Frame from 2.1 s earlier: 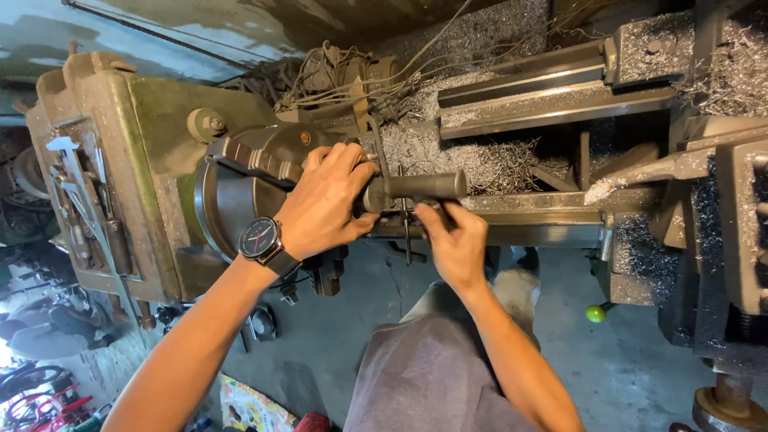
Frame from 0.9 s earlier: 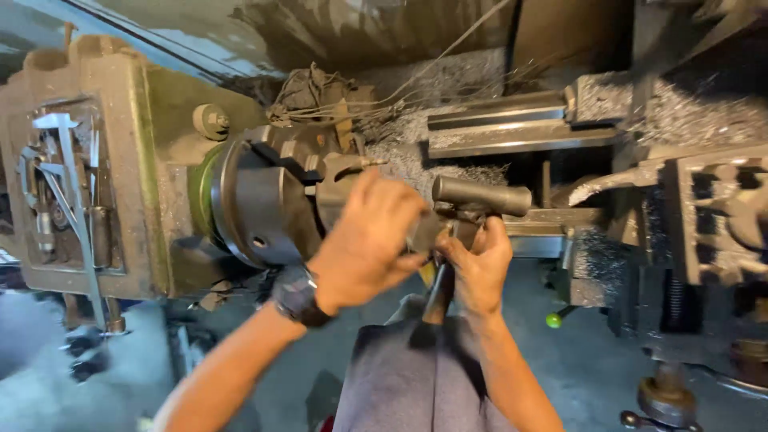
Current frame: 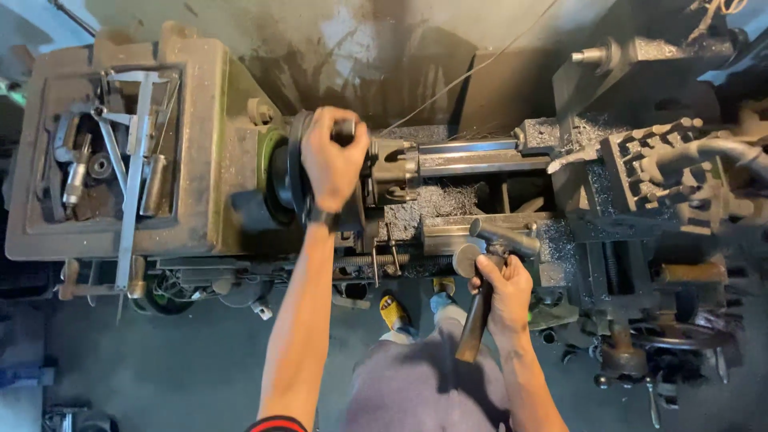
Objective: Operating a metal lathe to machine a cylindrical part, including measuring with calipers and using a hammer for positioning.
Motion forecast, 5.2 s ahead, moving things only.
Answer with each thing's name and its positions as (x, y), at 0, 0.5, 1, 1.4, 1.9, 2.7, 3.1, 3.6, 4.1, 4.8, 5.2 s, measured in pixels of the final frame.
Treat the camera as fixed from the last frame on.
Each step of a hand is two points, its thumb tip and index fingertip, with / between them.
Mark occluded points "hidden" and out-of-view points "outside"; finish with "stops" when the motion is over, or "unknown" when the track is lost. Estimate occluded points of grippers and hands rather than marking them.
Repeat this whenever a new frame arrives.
steel hammer with brown handle: (494, 256) (485, 254) (464, 242) (471, 201) (476, 222) (447, 221) (465, 219) (466, 230) (471, 245) (490, 257) (485, 246)
round metal disc: (468, 260) (463, 250) (443, 256) (442, 207) (410, 204) (420, 200) (421, 199) (418, 200) (406, 136) (125, 222) (62, 257)
lathe chuck with clamped workpiece: (324, 174) (330, 190) (323, 187) stops
left hand: (360, 126)/(352, 122) (377, 278)/(376, 262) (451, 277)/(450, 235) (444, 222)/(459, 180) (410, 222)/(406, 192) (424, 215)/(421, 188) (425, 214)/(422, 187) (423, 214)/(419, 188) (427, 154)/(425, 115) (154, 242)/(101, 208) (73, 259)/(12, 244)
right hand: (482, 256)/(487, 256) (476, 248)/(478, 248) (452, 249)/(452, 242) (462, 205)/(461, 203) (477, 227)/(466, 229) (451, 231)/(445, 238) (468, 227)/(459, 230) (456, 232)/(448, 238) (473, 247)/(463, 252) (489, 256)/(488, 254) (480, 257)/(479, 248)

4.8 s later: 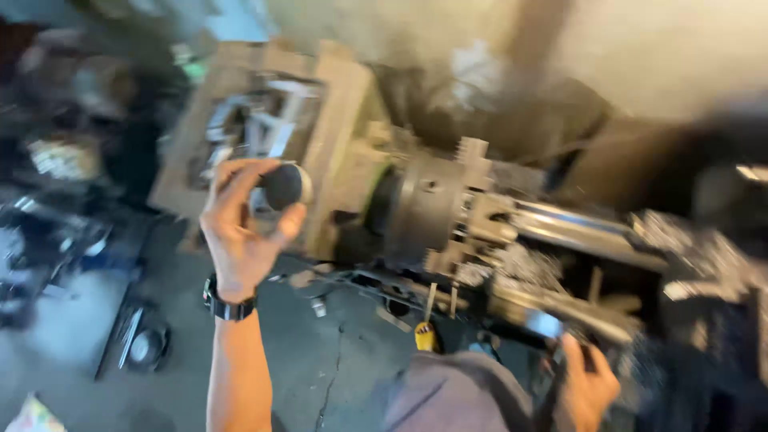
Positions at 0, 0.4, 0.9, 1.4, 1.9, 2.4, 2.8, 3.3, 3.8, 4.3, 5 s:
steel hammer with brown handle: (566, 338) (563, 324) (579, 329) (537, 376) (551, 361) (574, 329) (569, 304) (558, 280) (591, 277) (557, 260) (554, 267)
round metal disc: (286, 187) (218, 190) (254, 177) stops
lathe chuck with clamped workpiece: (428, 214) (428, 214) (440, 205) (427, 207) (449, 203) (454, 205) (428, 206) (449, 210) (454, 204) (454, 205) (460, 215)
left hand: (302, 212)/(279, 172) (227, 195)/(196, 170) (448, 188)/(431, 146) (498, 154)/(471, 149) (472, 237)/(465, 224) (445, 253)/(438, 229) (499, 151)/(480, 140) (489, 192)/(480, 178) (487, 217)/(477, 203) (481, 215)/(473, 203) (489, 223)/(464, 185)
right hand: (567, 337)/(565, 334) (553, 333)/(554, 322) (564, 335)/(565, 334) (529, 388)/(528, 377) (539, 373)/(536, 376) (566, 340)/(557, 337) (564, 311)/(555, 309) (560, 287)/(548, 285) (573, 278)/(563, 278) (557, 269)/(550, 270) (558, 276)/(550, 280)

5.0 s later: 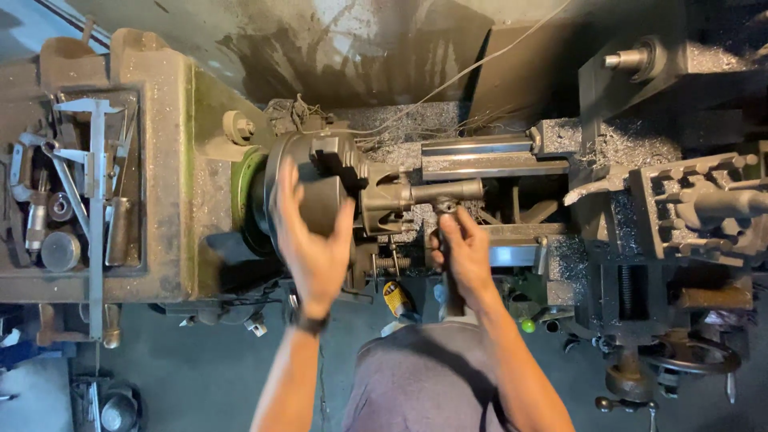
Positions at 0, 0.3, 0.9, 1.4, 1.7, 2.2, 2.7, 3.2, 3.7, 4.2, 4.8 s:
steel hammer with brown handle: (445, 208) (462, 213) (460, 207) (447, 209) (476, 214) (452, 206) (448, 194) (471, 212) (448, 200) (481, 204) (474, 194)
lathe chuck with clamped workpiece: (312, 204) (307, 195) (307, 197) (307, 197) (307, 197) (306, 200) (308, 192) (299, 191) (304, 195) (305, 202) (298, 196)
left hand: (346, 202)/(298, 170) (340, 144)/(327, 146) (363, 288)/(357, 282) (369, 289)/(338, 273) (364, 278)/(345, 262) (367, 288)/(364, 267) (391, 269)/(386, 275) (344, 91)/(335, 94) (341, 216)/(331, 215) (362, 297)/(355, 277) (393, 297)/(383, 286)
right hand: (451, 217)/(446, 222) (463, 221)/(456, 224) (456, 216)/(449, 218) (451, 217)/(446, 220) (473, 222)/(466, 226) (448, 214)/(443, 217) (460, 198)/(455, 203) (468, 218)/(461, 222) (453, 205)/(448, 210) (476, 208)/(468, 211) (463, 200)/(456, 204)

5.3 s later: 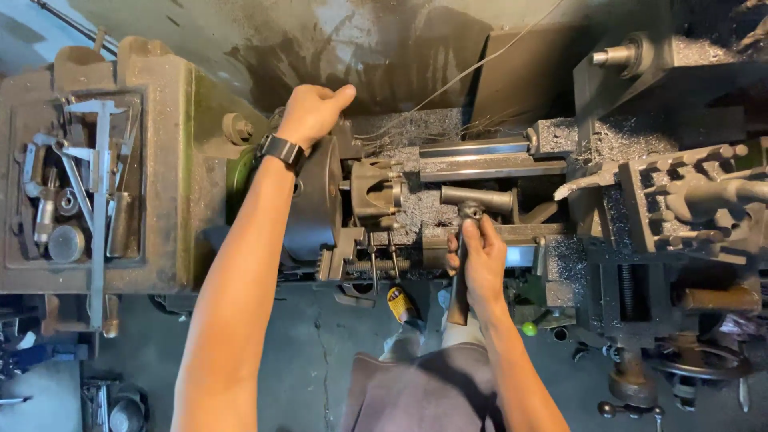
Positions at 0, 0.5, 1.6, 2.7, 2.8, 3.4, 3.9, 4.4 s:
steel hammer with brown handle: (472, 214) (466, 212) (462, 201) (463, 217) (480, 218) (472, 196) (445, 215) (474, 214)
lathe chuck with clamped workpiece: (305, 202) (306, 187) (311, 200) (310, 197) (311, 196) (312, 199) (314, 199) (320, 197)
left hand: (355, 94)/(334, 105) (342, 201)/(324, 188) (364, 280)/(352, 273) (365, 280)/(354, 271) (365, 279)/(354, 271) (365, 282)/(355, 273) (366, 281)/(356, 272) (374, 289)/(353, 263)
right hand: (467, 220)/(461, 225) (463, 220)/(457, 222) (458, 209)/(454, 211) (455, 228)/(450, 224) (459, 230)/(454, 228) (459, 207)/(455, 210) (446, 221)/(442, 220) (454, 223)/(450, 226)

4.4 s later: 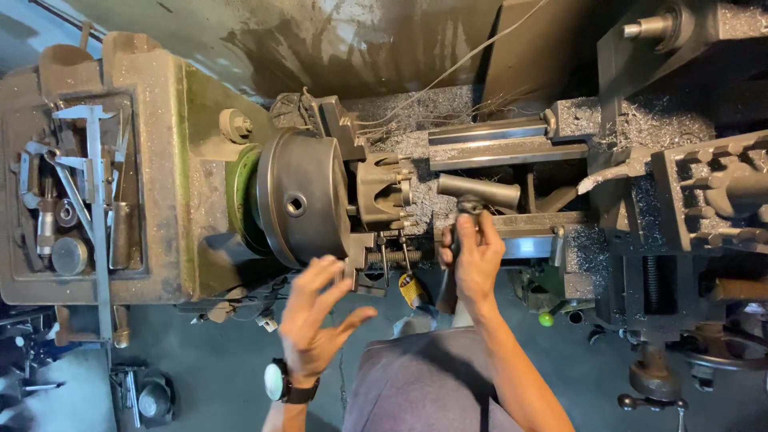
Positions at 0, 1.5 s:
steel hammer with brown handle: (472, 208) (483, 190)
left hand: (365, 294)/(342, 269) (368, 278)/(356, 276)
right hand: (451, 219)/(447, 221) (458, 202)/(454, 204)

